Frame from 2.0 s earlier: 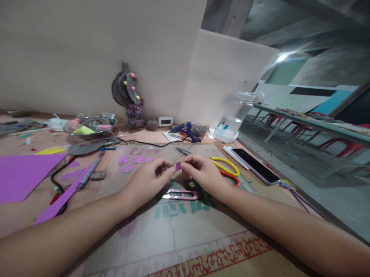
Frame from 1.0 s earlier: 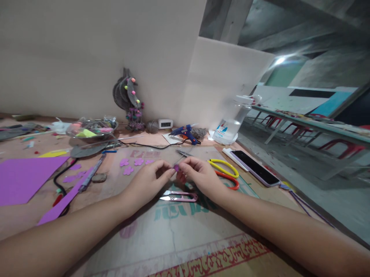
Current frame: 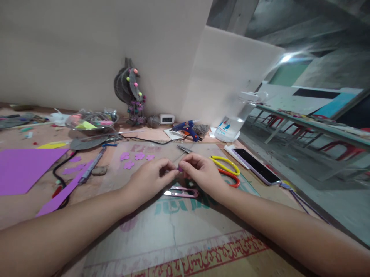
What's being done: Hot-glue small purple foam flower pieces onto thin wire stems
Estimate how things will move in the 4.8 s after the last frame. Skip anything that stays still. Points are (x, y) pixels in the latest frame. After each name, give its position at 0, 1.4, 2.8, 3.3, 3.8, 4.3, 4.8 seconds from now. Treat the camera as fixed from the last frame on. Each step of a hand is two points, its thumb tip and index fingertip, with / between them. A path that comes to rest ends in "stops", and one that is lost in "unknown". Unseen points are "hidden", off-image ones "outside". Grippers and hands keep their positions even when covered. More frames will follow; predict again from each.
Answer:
left hand: (177, 172)/(176, 176) (174, 161)/(173, 165) (173, 162)/(173, 168) (173, 159)/(172, 168) (176, 164)/(174, 171) (173, 162)/(172, 171) (175, 165)/(174, 169)

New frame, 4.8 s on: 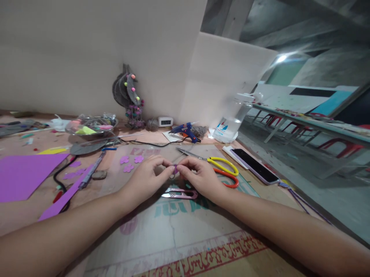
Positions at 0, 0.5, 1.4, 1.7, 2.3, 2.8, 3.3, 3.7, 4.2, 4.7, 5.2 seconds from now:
right hand: (177, 166)/(180, 172) (178, 166)/(178, 171) (177, 165)/(179, 170) (178, 166)/(179, 170) (177, 166)/(179, 171) (177, 166)/(179, 172) (177, 165)/(179, 171) (180, 163)/(180, 168) (182, 160)/(182, 164) (179, 164)/(179, 170) (179, 164)/(179, 170)

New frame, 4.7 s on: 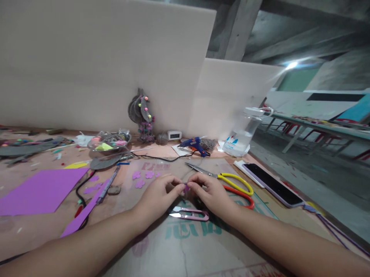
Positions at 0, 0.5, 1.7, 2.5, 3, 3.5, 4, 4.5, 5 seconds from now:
purple foam flower with thin wire stem: (186, 189) (189, 192) (182, 179) (179, 176) (181, 178) (180, 176) (171, 168) (167, 166) (168, 167)
left hand: (184, 185)/(185, 189) (186, 189)/(188, 192) (181, 182)/(180, 183) (179, 177)/(178, 179) (180, 180)/(179, 182) (183, 179)/(181, 179) (174, 171)/(171, 175) (170, 168)/(168, 173) (171, 169)/(168, 173)
right hand: (188, 183)/(188, 189) (188, 183)/(188, 189) (187, 186)/(186, 186) (184, 191)/(181, 184) (185, 189)/(182, 186) (181, 192)/(185, 195) (189, 187)/(183, 178) (192, 184)/(196, 196) (198, 173)/(200, 190)

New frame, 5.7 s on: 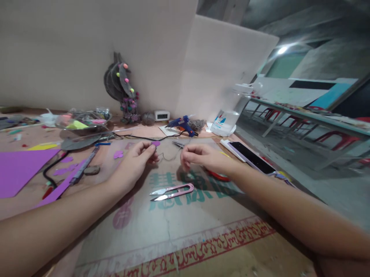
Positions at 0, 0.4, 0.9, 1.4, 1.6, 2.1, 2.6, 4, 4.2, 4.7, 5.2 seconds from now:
purple foam flower with thin wire stem: (156, 143) (158, 144) (157, 144) (159, 145) (159, 147) (160, 146) (164, 150) stops
blue hot glue gun: (182, 122) (182, 122) (182, 122) (182, 122) (182, 122) (182, 122) (182, 122) (205, 136) (202, 147) (196, 156) (196, 156)
scissors with yellow and orange handles: (215, 168) (215, 168) (215, 168) (215, 150) (215, 153) stops
left hand: (159, 146)/(157, 151) (161, 146)/(158, 151) (160, 146)/(158, 151) (161, 146)/(159, 152) (163, 146)/(160, 152) (164, 147)/(161, 153) (165, 149)/(166, 153) (163, 148)/(161, 155) stops
right hand: (184, 159)/(190, 168) (183, 177)/(172, 179) (202, 176)/(209, 191) (188, 167)/(182, 152) (197, 191)/(182, 169) (204, 196)/(180, 192) (194, 138)/(193, 136) (196, 144)/(195, 146) (194, 153)/(192, 156) (187, 163)/(194, 163) (187, 163)/(195, 163)

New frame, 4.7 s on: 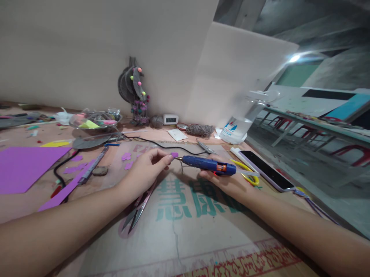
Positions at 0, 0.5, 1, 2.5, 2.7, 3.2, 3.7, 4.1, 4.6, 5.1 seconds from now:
purple foam flower with thin wire stem: (174, 155) (174, 155) (174, 155) (171, 151) (173, 153) (174, 154) (173, 153) (173, 154) (176, 157) (178, 161)
blue hot glue gun: (209, 165) (208, 164) (208, 165) (215, 153) (218, 136) (191, 128) stops
right hand: (198, 171)/(205, 172) (198, 172)/(206, 172) (197, 171)/(205, 172) (206, 157)/(204, 164) (210, 141)/(205, 143) (190, 131)/(192, 133) (195, 143)/(201, 145) (181, 167)/(182, 158) (182, 164)/(180, 157) (185, 158)/(182, 159)

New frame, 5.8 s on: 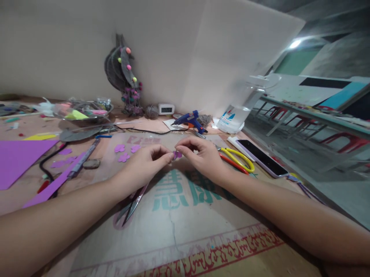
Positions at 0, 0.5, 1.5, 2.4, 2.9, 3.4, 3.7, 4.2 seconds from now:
purple foam flower with thin wire stem: (177, 155) (178, 155) (174, 149) (173, 146) (173, 148) (173, 150) stops
left hand: (174, 154)/(172, 161) (175, 155)/(173, 161) (172, 149)/(170, 155) (172, 146)/(170, 152) (172, 148)/(170, 155) (173, 150)/(171, 157) stops
right hand: (178, 147)/(177, 149) (180, 145)/(177, 142) (176, 151)/(173, 148) (179, 148)/(177, 140) (177, 151)/(174, 145) (175, 151)/(174, 150) (175, 152)/(174, 152) (180, 144)/(177, 149)

